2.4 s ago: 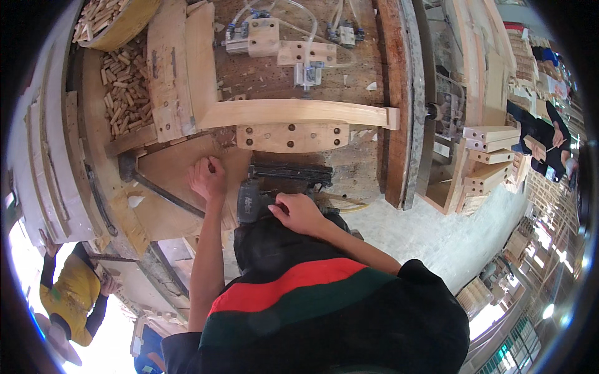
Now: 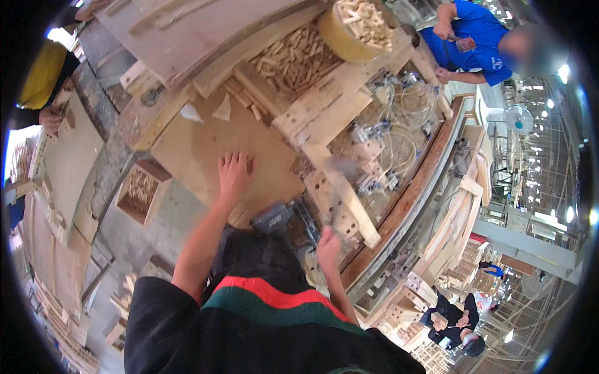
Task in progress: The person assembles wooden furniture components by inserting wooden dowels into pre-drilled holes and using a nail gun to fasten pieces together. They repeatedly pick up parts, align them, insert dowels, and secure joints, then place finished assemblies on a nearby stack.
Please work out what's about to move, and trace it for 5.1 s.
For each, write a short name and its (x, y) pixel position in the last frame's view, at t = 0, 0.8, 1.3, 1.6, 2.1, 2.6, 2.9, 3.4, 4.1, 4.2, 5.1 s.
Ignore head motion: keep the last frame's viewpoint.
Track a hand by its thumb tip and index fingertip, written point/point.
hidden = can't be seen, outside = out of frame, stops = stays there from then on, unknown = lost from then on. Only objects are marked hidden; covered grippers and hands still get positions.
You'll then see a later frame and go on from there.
black rubber mallet: (338, 192) (408, 129) (270, 146) (222, 148) (214, 145) stops
grey pneumatic nail gun: (284, 223) (284, 223) (284, 223) (280, 222) (348, 189) (347, 169) (348, 168) (349, 167) (347, 186) (348, 198) (289, 225)
left hand: (254, 162)/(246, 158) (256, 159)/(249, 155) (299, 132)/(295, 132) (239, 146)/(232, 138) (241, 141)/(240, 132) (344, 220)/(334, 180) (346, 220)/(335, 179) (351, 219)/(339, 176) (338, 217)/(333, 190) (324, 214)/(323, 198) (247, 176)/(243, 174)
right hand: (346, 231)/(343, 233) (375, 152)/(365, 162) (284, 220)/(299, 211) (263, 236)/(289, 218) (340, 199)/(338, 190) (341, 179)/(338, 173) (342, 178)/(339, 172) (346, 175)/(343, 169) (342, 196)/(343, 195) (334, 214)/(341, 207) (343, 211)/(349, 215)

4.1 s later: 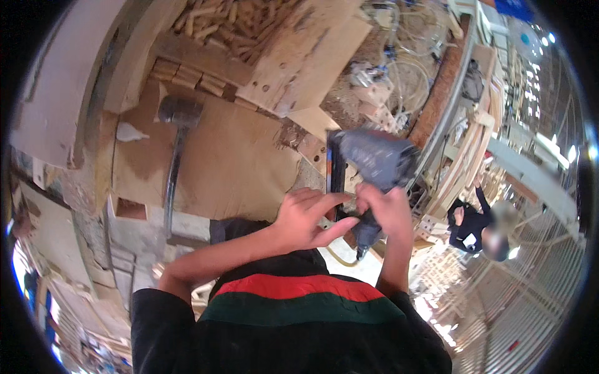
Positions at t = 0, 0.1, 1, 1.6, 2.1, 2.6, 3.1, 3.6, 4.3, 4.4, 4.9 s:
grey pneumatic nail gun: (365, 168) (368, 183) (294, 196) stops
L-shaped wooden assembly: (320, 123) (320, 123) (320, 123) (320, 123) (323, 117) (346, 126) hidden hidden hidden hidden hidden
left hand: (357, 220)/(350, 183) (342, 230)/(340, 207) (231, 152)/(226, 151) (231, 154)/(225, 156) (237, 153)/(230, 154) (252, 155)/(243, 148) (28, 177)/(50, 117) unknown
right hand: (359, 182)/(360, 175) (350, 204)/(357, 189) (355, 174)/(362, 174) (431, 120)/(423, 123) (311, 132)/(339, 113) (335, 150)/(361, 135) (226, 298)/outside (403, 181)/(413, 171) (388, 224)/(390, 221) (397, 228)/(398, 224) (409, 256)/(416, 249)

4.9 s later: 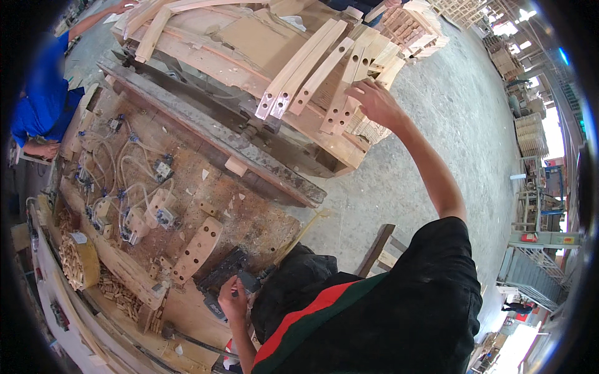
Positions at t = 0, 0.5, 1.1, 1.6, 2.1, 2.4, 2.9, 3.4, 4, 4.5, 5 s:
long curved wooden piece with drilled holes: (307, 67) (307, 67) (307, 65) (293, 94) (166, 216) (151, 303) (205, 327) (213, 331) (225, 333) stops
small wooden dowel: hidden hidden hidden hidden hidden hidden hidden (119, 275) (178, 310) (175, 309) (158, 309)
left hand: (237, 281)/(234, 277) (235, 271)/(232, 267) (242, 269)/(240, 266) (241, 262)/(238, 258) (216, 296)/(207, 301) (193, 324)/(172, 335) (226, 330)/(205, 332) (199, 318)/(185, 322) (204, 314)/(197, 321) stops
right hand: (363, 101)/(348, 90) (352, 90)/(334, 80) (298, 99)/(291, 84) (281, 129)/(269, 117) (185, 222)/(168, 207) (108, 308)/(106, 284) (134, 294)/(135, 285) (120, 279)/(116, 272) (179, 312)/(178, 310) (179, 314)/(177, 308) (158, 310)/(157, 306)

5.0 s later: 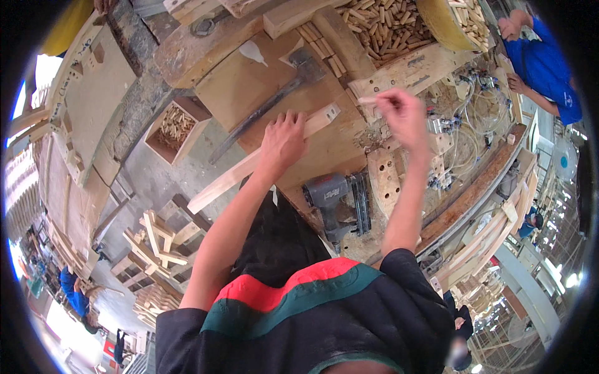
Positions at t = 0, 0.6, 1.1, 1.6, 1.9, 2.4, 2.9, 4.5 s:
long curved wooden piece with drilled holes: (262, 156) (261, 155) (260, 156) (258, 154) (265, 154) (264, 154) (256, 159) (241, 171)
small wooden dowel: (368, 100) (348, 110) (337, 109) (336, 111) hidden hidden hidden hidden
small wooden dowel: hidden hidden hidden hidden hidden (467, 40) (378, 109) hidden
left hand: (306, 136)/(300, 119) (306, 136)/(299, 118) (304, 138)/(300, 118) (302, 135)/(301, 115) (303, 139)/(298, 118) (300, 141)/(295, 122) (289, 145)/(282, 130) (296, 145)/(293, 125)
right hand: (369, 102)/(371, 101) (345, 116)/(344, 110) (333, 113)/(335, 114) (329, 120)/(337, 111) (471, 70)/(470, 72) (465, 39)/(470, 40) (389, 108)/(386, 104) (281, 75)/(281, 81)

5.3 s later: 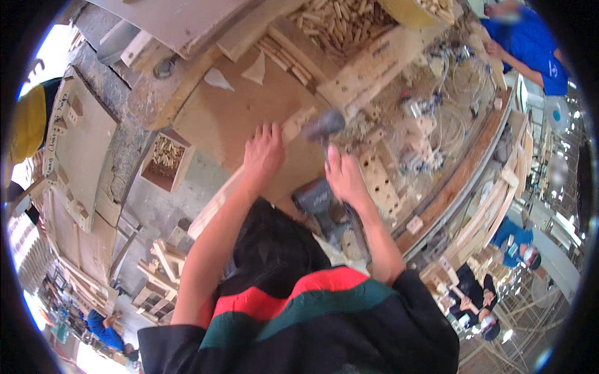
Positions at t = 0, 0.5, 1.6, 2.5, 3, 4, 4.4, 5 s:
black rubber mallet: (330, 151) (336, 149) (339, 30) (344, 27) stops
long curved wooden piece with drilled holes: (248, 171) (245, 173) (243, 164) (195, 158) (464, 281) (468, 332) (468, 324) (473, 339)
short wooden piece with drilled holes: hidden hidden (449, 290) (472, 301) (485, 345) (510, 324) (512, 317) (497, 359)
small wooden dowel: hidden hidden hidden hidden (508, 261) (496, 326) (495, 323) (484, 348)
small wooden dowel: hidden hidden hidden hidden (529, 248) (512, 317) (511, 314) (495, 340)
left hand: (284, 143)/(276, 126) (278, 141)/(274, 129) (267, 160)/(272, 132) (230, 129)/(217, 90) (472, 293)/(491, 248) (460, 332)/(518, 308) (457, 331)/(515, 295) (446, 351)/(504, 323)
right hand: (330, 147)/(331, 168) (340, 139)/(339, 166) (341, 77)/(339, 73) (465, 292)/(479, 293) (491, 343)/(515, 308) (491, 320)/(528, 320) (493, 319)/(530, 313) (486, 357)/(520, 330)

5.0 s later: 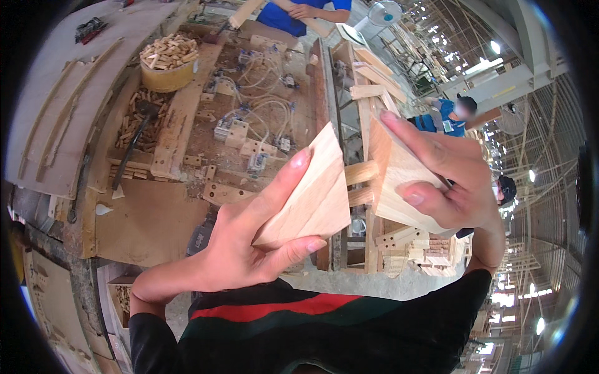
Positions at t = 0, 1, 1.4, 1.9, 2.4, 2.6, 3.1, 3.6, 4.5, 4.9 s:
long curved wooden piece with drilled holes: (299, 206) (276, 152) (265, 183) (251, 189) stops
short wooden piece with drilled holes: (409, 178) (321, 81) (209, 107) (193, 135) stops
left hand: (315, 253)/(294, 146) (286, 116)/(265, 70) (222, 165)/(210, 167) (214, 180)/(214, 183) (234, 180)/(228, 175) (229, 182)/(225, 170) (229, 180)/(226, 174) (231, 178)/(231, 173) (213, 191)/(216, 185) (159, 214)/(153, 209)
right hand: (401, 200)/(385, 120) (336, 80)/(334, 45) (271, 207)/(285, 178) (255, 204)/(263, 180) (256, 191)/(268, 175) (261, 191)/(270, 182) (256, 189)/(262, 185) (293, 124)/(288, 129) (289, 191)/(284, 200) (249, 238)/(259, 248)

